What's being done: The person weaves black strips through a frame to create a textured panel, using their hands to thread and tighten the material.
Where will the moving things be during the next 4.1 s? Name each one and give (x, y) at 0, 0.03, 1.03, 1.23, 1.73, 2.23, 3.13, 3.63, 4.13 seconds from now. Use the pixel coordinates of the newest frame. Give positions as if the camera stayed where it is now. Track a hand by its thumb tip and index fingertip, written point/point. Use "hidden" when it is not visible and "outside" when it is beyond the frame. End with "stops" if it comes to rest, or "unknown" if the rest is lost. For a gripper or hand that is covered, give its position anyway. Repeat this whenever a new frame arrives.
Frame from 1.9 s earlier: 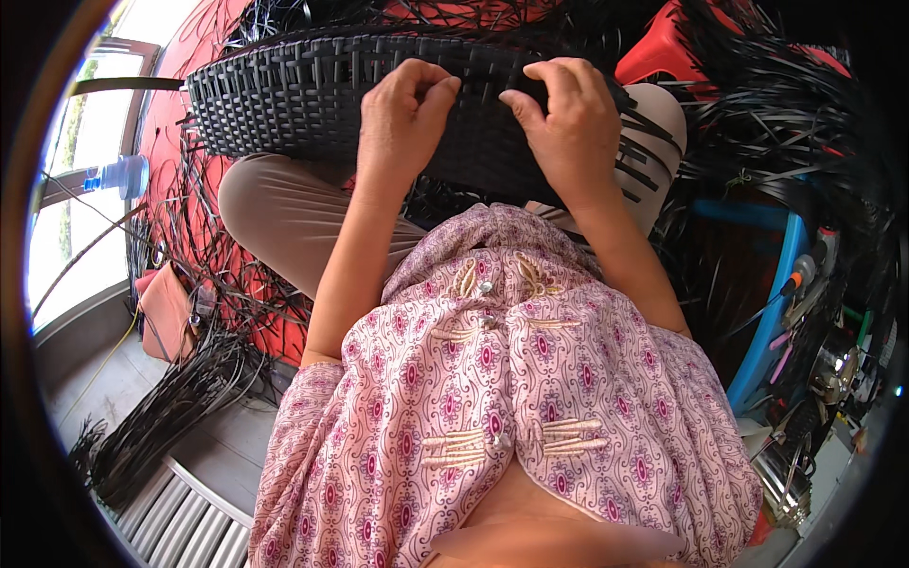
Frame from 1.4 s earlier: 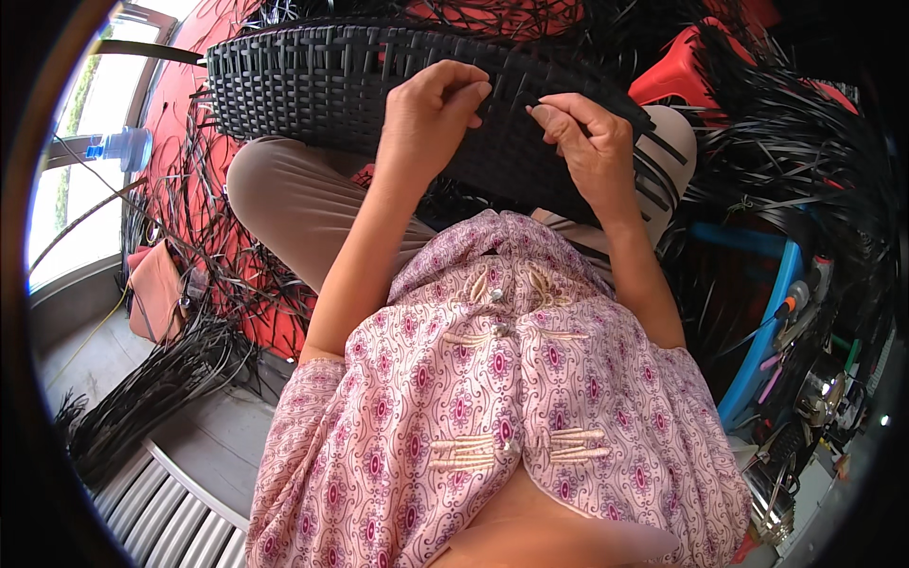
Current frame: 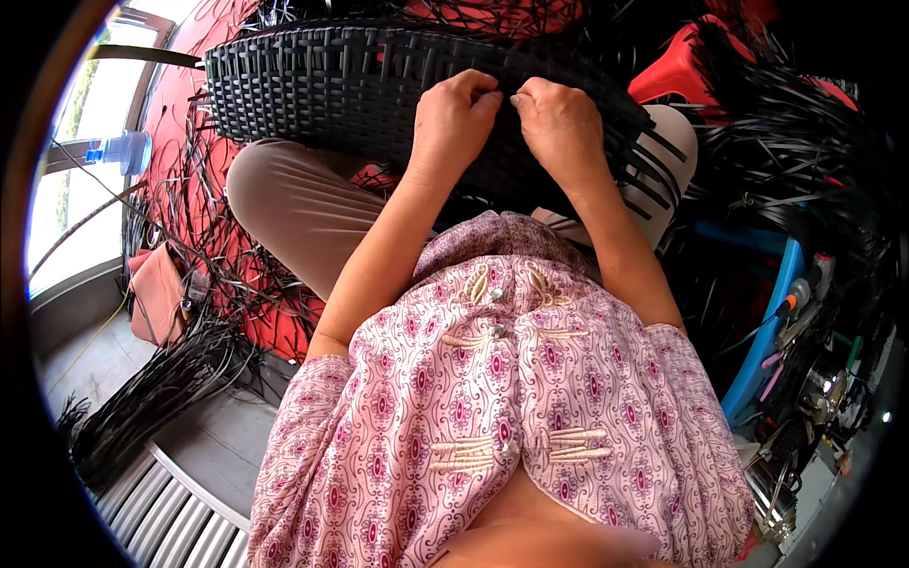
black woven panel: (438, 105) (437, 105) (428, 105) (420, 107) (407, 108) (417, 106) (416, 104) (410, 101) (404, 101)
black weaving strip: (506, 97) (506, 96) (496, 91) (470, 72) (439, 65) (473, 86) (463, 79) stops
left hand: (498, 92)/(491, 83) (496, 93)/(490, 83) (484, 83)/(487, 83) (442, 71)/(446, 75) (413, 61)/(419, 55) (458, 79)/(446, 76) (450, 77)/(446, 71) (441, 73)/(438, 75) (445, 79)/(442, 57)
right hand: (514, 96)/(525, 103) (514, 95)/(525, 102) (506, 99)/(518, 88) (501, 102)/(507, 60) (459, 74)/(459, 71) (484, 84)/(492, 91) (468, 78)/(480, 84) (463, 73)/(475, 79) (465, 76)/(472, 77)

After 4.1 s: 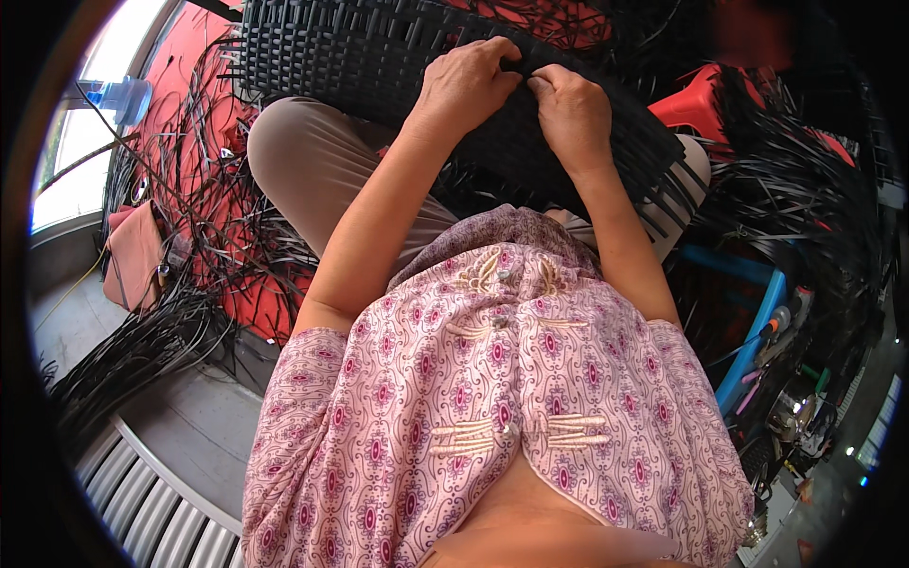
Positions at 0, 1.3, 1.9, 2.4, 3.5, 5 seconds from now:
black woven panel: (466, 88) (459, 85) (460, 86) (460, 86) (453, 85) (436, 79)
black weaving strip: (525, 75) (484, 70) (497, 69) (490, 68) (471, 58) (459, 50)
left hand: (511, 76)/(512, 54) (453, 56)/(453, 47) (483, 60)/(469, 53) (475, 58)/(469, 54) (461, 55)/(456, 56) (442, 43)/(423, 39)
right hand: (533, 78)/(537, 81) (489, 81)/(487, 69) (508, 65)/(514, 73) (501, 66)/(508, 73) (479, 64)/(492, 62) (467, 47)/(474, 55)

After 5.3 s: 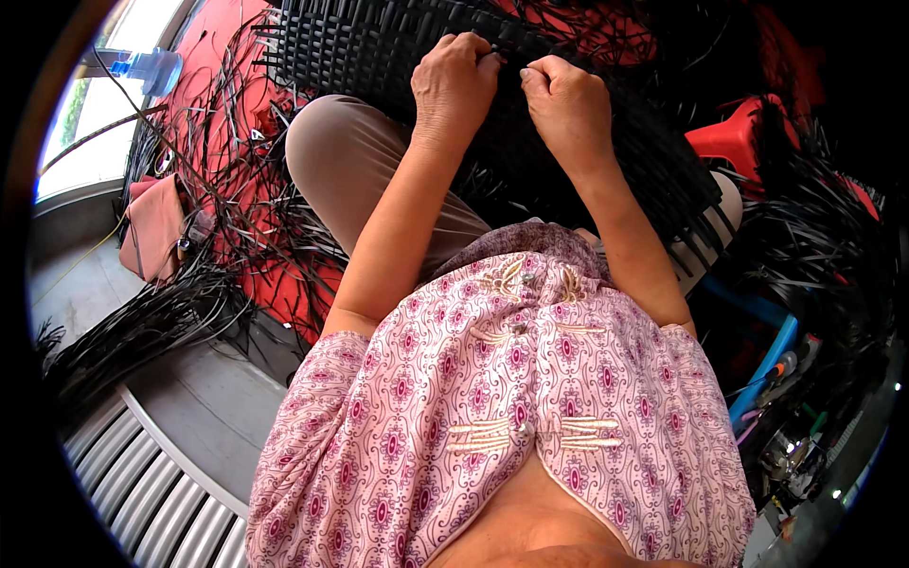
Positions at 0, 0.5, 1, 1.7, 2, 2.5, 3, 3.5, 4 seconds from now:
black weaving strip: (513, 68) (508, 62) (499, 63) (490, 55) (496, 60) (492, 56) (490, 62) (488, 51) (482, 53)
left hand: (497, 57)/(483, 51) (490, 57)/(483, 52) (487, 60)/(480, 50) (477, 65)/(475, 52) (491, 77)/(481, 50) (488, 77)/(479, 54) (484, 68)/(486, 58) (461, 50)/(470, 35) (473, 56)/(469, 45)
right hand: (527, 70)/(531, 76) (525, 65)/(531, 77) (513, 66)/(520, 74) (503, 67)/(496, 61) (510, 68)/(503, 58) (503, 62)/(495, 63) (491, 58)/(493, 52) (493, 63)/(491, 56) (481, 58)/(482, 53)

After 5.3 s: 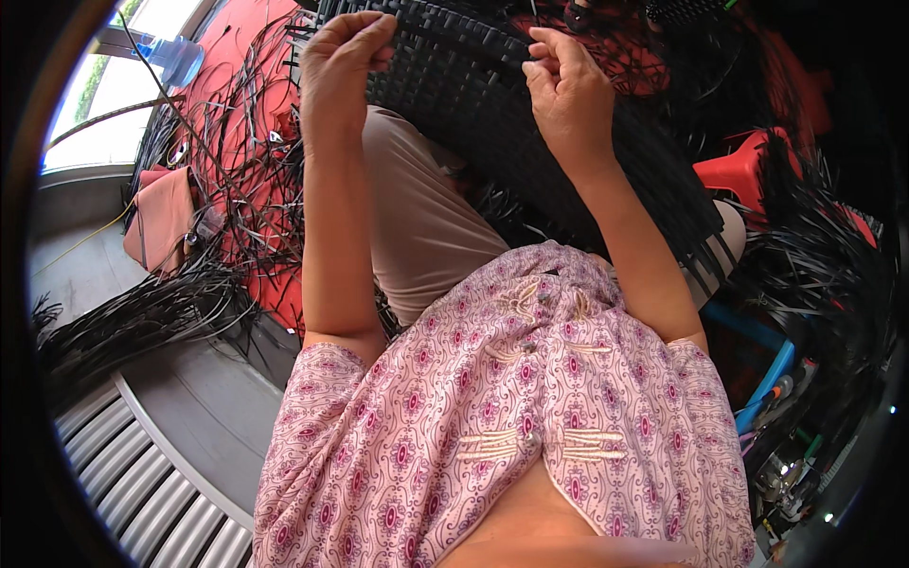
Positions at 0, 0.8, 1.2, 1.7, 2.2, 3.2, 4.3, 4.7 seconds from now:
black woven panel: (504, 116) (533, 110) (586, 117) (617, 117) (617, 117) (610, 122) stops
black weaving strip: (457, 35) (454, 40) (524, 56) (574, 17) (721, 115) (611, 72) (592, 70) (587, 66)
left hand: (387, 18)/(387, 17) (376, 21)/(373, 23) (453, 35)/(450, 35) outside (669, 135)/(672, 67) (594, 68)/(572, 63) (581, 67)/(565, 66) (578, 66)/(562, 67)
right hand: (532, 60)/(535, 36) (587, 70)/(617, 84) (670, 67)/(683, 86) outside (759, 74)/(726, 75) (626, 79)/(619, 75) (615, 78)/(607, 73) (599, 74)/(603, 67)

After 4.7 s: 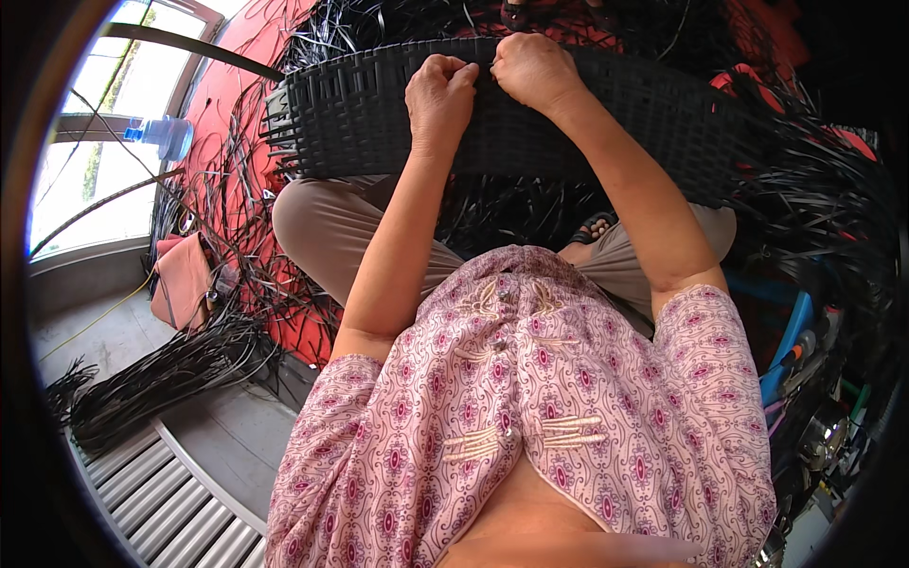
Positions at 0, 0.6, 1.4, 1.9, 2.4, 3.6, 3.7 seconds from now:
black woven panel: (511, 116) (482, 110) (452, 111) (480, 109) (481, 110) (474, 107) (472, 107)
black weaving strip: (484, 65) (440, 64) (411, 24) (464, 63) (449, 69) (437, 74) (434, 79)
left hand: (473, 69)/(463, 75) (396, 61)/(394, 67) (368, 19)/(371, 11) (444, 71)/(424, 72) (434, 72)/(427, 72) (427, 70)/(423, 76) (424, 70)/(421, 76)
right hand: (498, 69)/(504, 61) (497, 62)/(470, 47) (451, 22)/(444, 26) (472, 56)/(480, 67) (463, 59)/(476, 63) (449, 73)/(458, 68) (450, 76)/(457, 67)

